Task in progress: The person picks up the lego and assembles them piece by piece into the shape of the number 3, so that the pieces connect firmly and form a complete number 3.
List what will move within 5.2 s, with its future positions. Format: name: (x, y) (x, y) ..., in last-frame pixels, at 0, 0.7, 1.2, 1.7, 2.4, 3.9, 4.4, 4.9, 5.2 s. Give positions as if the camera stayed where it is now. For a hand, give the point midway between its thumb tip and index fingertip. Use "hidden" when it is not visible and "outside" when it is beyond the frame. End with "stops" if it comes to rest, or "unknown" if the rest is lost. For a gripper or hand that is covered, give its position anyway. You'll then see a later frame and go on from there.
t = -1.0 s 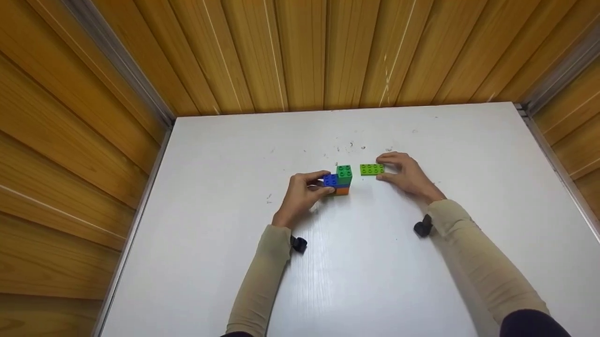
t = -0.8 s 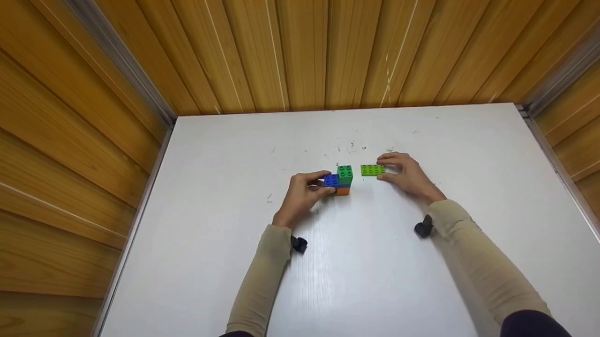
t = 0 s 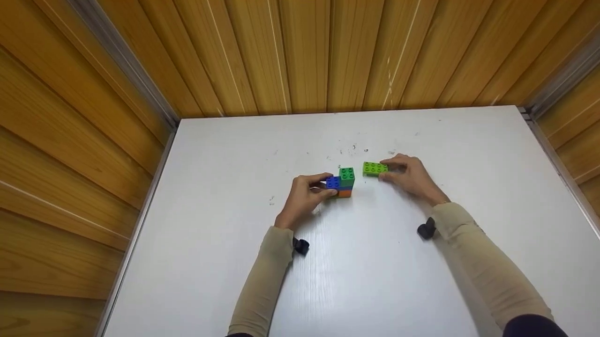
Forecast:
lime green flat lego plate: (375, 168) (371, 158) (364, 156) (354, 159) (346, 164) (341, 172) stops
right hand: (384, 173) (381, 163) (374, 161) (364, 163) (357, 168) (351, 177) stops

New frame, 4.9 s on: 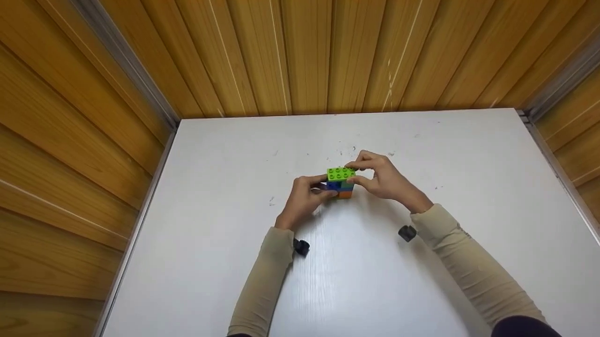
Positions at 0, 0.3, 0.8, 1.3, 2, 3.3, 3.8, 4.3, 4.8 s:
lime green flat lego plate: (341, 174) (342, 174) (341, 174) (341, 173) (341, 173) (347, 160) (345, 160) (342, 165) (342, 167)
right hand: (349, 178) (350, 178) (351, 178) (355, 180) (353, 186) (359, 181) (359, 181) (358, 185) (358, 187)

